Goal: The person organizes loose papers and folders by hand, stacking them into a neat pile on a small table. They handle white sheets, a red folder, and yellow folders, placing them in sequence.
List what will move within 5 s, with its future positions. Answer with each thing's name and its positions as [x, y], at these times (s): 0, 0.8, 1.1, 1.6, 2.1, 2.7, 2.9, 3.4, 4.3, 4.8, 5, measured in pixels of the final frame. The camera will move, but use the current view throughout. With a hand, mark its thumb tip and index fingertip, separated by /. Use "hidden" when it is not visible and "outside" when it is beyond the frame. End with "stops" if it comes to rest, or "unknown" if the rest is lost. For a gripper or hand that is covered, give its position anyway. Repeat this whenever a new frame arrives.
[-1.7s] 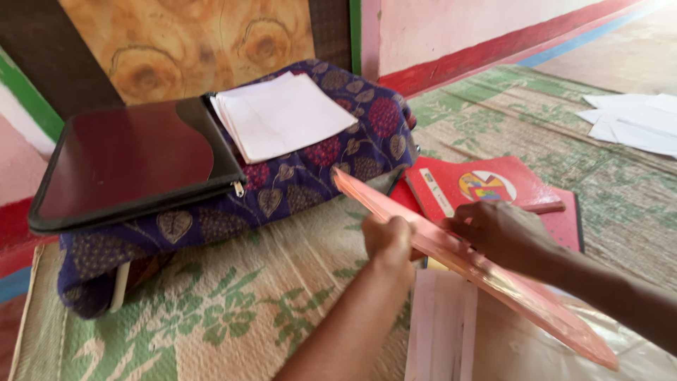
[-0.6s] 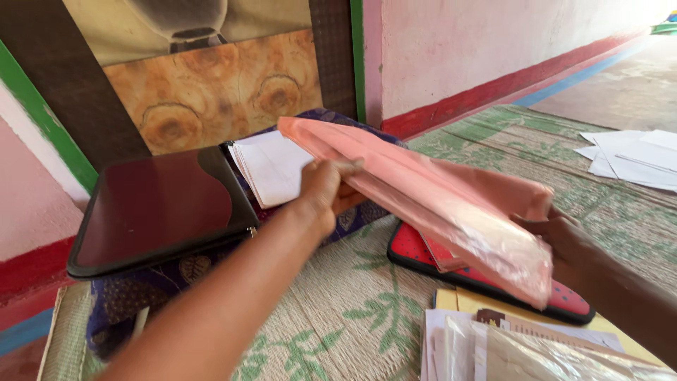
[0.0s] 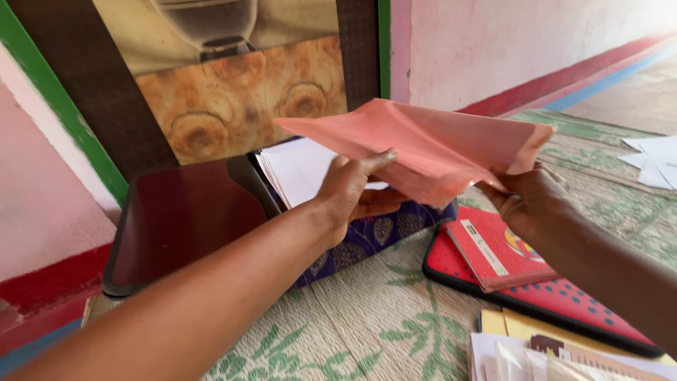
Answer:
pink plastic folder: [423, 148] [521, 215] [496, 201] stops
clear plastic document bag: [545, 368] [545, 368] outside outside outside [587, 251] [566, 264] stops
printed peach and brown paper folder: [587, 357] [587, 357] [587, 357] [587, 357] [587, 357] [587, 357] [587, 357] outside [673, 371] [658, 379] [648, 376]
single white paper sheet: [487, 355] [487, 355] [487, 355] [487, 355] [487, 355] [487, 355] [487, 355] outside [489, 371] outside outside
left hand: [391, 152]/[397, 164] [513, 329]/[490, 316] outside [532, 350]/[537, 353] [449, 302]/[431, 295] [459, 302]/[439, 323] [501, 377]/[489, 374] outside [418, 307]/[415, 300] outside/[380, 363] outside/[381, 377]
right hand: [501, 158]/[502, 150] [603, 218]/[565, 231] [572, 362]/[565, 350] outside/[617, 360] [588, 354]/[590, 328] [626, 247]/[623, 245] [570, 290]/[563, 295] outside [602, 274]/[589, 244] [524, 364]/[499, 320] [516, 342]/[507, 319]

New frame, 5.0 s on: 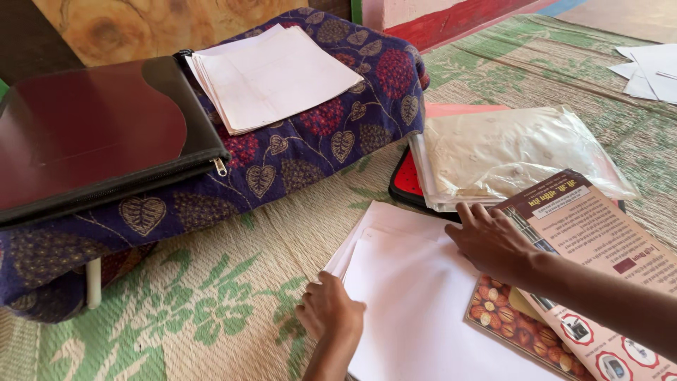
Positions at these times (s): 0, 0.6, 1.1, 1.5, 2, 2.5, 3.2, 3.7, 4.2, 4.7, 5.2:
single white paper sheet: [418, 302] [413, 298] [404, 299] [411, 301] [367, 201] [260, 14] [256, 16] [256, 71] [263, 72] stops
thin bunch of white sheets: hidden hidden hidden hidden [383, 223] [383, 223] [383, 223] [383, 223] [383, 223] [410, 263] [375, 205]
left hand: [350, 309]/[325, 287] [360, 278]/[343, 279] [364, 277]/[352, 273] [360, 279]/[349, 269] [335, 232]/[316, 214] [242, 52]/[233, 37] [207, 43]/[201, 38] [203, 95]/[188, 85] [318, 169]/[312, 149] [338, 237]/[332, 218] [323, 200]/[294, 181]
right hand: [459, 249]/[453, 228] [436, 269]/[430, 212] [402, 265]/[407, 218] [414, 242]/[422, 228] [421, 121]/[432, 114] [387, 12]/[383, 54] [343, 42]/[352, 49] [321, 73]/[331, 76] [367, 137]/[362, 137] [398, 257]/[400, 229] [373, 139]/[376, 126]

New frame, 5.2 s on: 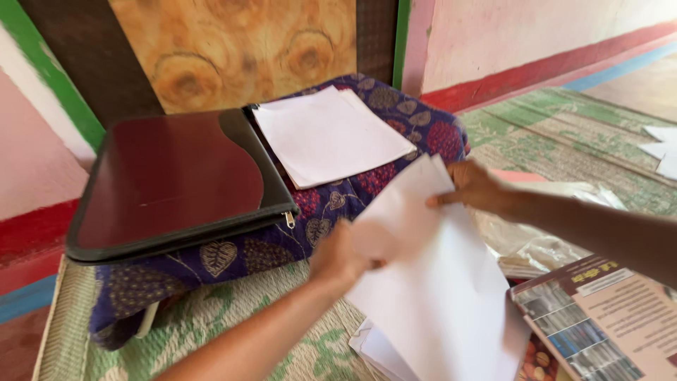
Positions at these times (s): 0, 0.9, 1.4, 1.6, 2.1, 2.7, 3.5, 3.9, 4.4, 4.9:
thin bunch of white sheets: [439, 275] [369, 94] [309, 90] [338, 59] [354, 77] [319, 126] [318, 128] [322, 130] stops
thick stack of white papers: [334, 140] [334, 140] [334, 140] [334, 140] [334, 140] [334, 140] [313, 123] [320, 128] [326, 132] [327, 131]
left hand: [387, 265]/[356, 241] [301, 151]/[309, 159] [266, 132]/[268, 147] [286, 110]/[286, 126] [285, 104]/[284, 115] [276, 107]/[279, 132] [295, 122]/[293, 150] [295, 126]/[293, 150] [288, 128]/[296, 149] [314, 129]/[290, 133]
right hand: [431, 206]/[432, 192] [460, 14]/[457, 31] [430, 125]/[434, 133] [440, 97]/[450, 100] [416, 96]/[425, 103] [376, 137]/[387, 143] [378, 125]/[394, 121] [382, 137]/[395, 124] [378, 168]/[394, 127] [379, 173]/[402, 119]

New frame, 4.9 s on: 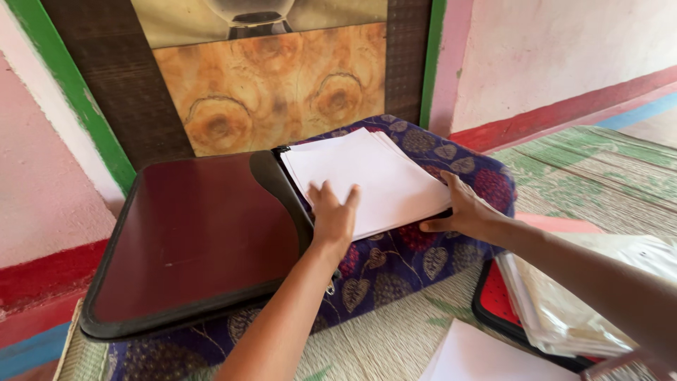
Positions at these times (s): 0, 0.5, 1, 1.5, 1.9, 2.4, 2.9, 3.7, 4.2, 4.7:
creased white sheets with plastic sleeve: [492, 360] [492, 360] outside outside [473, 345] [449, 198] [312, 60] [396, 103] [410, 165] [370, 118]
left hand: [356, 186]/[327, 186] [429, 313]/[399, 306] outside outside [422, 356]/[416, 365] [431, 255]/[417, 238] [226, 31]/[212, 42] [328, 68]/[308, 72] [329, 136]/[325, 142] [304, 128]/[310, 143]
right hand: [421, 231]/[444, 172] [470, 349]/[460, 275] outside/[503, 346] [504, 368]/[504, 342] [519, 298]/[513, 284] [559, 120]/[561, 143] [627, 141]/[561, 185] [560, 137]/[544, 126] [497, 158]/[505, 149] [429, 117]/[439, 117]

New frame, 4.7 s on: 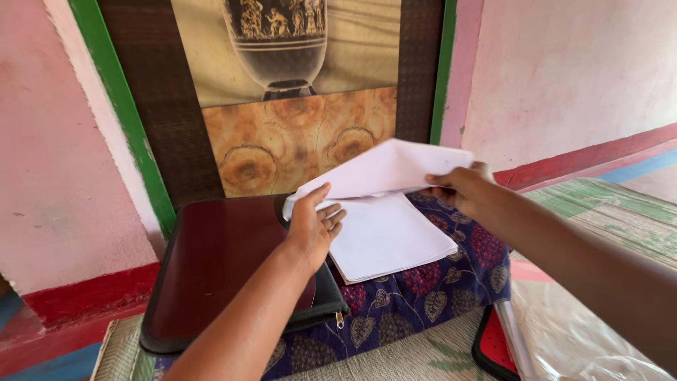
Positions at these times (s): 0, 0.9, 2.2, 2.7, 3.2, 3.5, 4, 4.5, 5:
printed peach and brown paper folder: outside outside outside outside outside [572, 294] [504, 216] [420, 181] [279, 220]
creased white sheets with plastic sleeve: [381, 171] [371, 227] [390, 236] stops
left hand: [326, 182]/[329, 192] [335, 219]/[339, 233] [517, 341]/[476, 333] outside [580, 367]/[587, 361] [460, 259]/[460, 237] [416, 224]/[413, 217] [328, 183]/[334, 179] [223, 216]/[216, 210]
right hand: [431, 174]/[441, 173] [416, 230]/[425, 227] [588, 362]/[572, 321] outside outside [658, 339]/outside [600, 231]/[595, 231] [508, 201]/[494, 188] [417, 227]/[425, 238]

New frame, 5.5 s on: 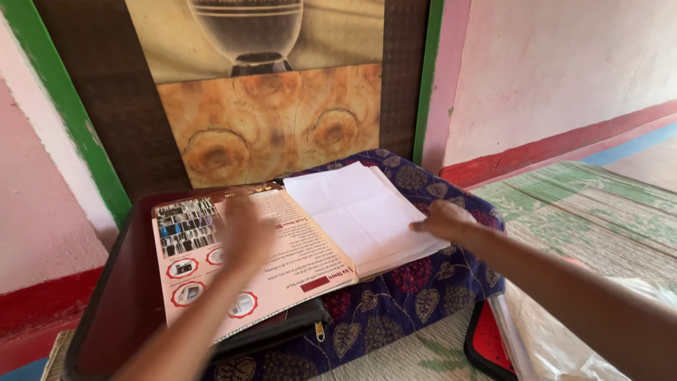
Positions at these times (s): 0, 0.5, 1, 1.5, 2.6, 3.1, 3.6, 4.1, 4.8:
printed peach and brown paper folder: [249, 259] [240, 267] [246, 256] [211, 253] [215, 255] [223, 255] [235, 244] [355, 181] [429, 225]
thick stack of white papers: [362, 216] [362, 218] [411, 191] [362, 191] [281, 228] [268, 255] [266, 247] [397, 218] [462, 275]
left hand: [277, 220]/[239, 184] [372, 253]/[322, 223] [349, 255]/[355, 251] [278, 198]/[275, 207] [290, 277]/[274, 257] [171, 284]/[142, 276] [185, 262]/[183, 248] [325, 191]/[314, 173] [396, 223]/[380, 197]
right hand: [413, 230]/[435, 227] [403, 230]/[409, 222] [465, 198]/[476, 192] [418, 216]/[428, 206] [305, 264]/[305, 257] [286, 287]/[293, 267] [335, 265]/[333, 246] [504, 178]/[468, 194] [508, 222]/[503, 246]

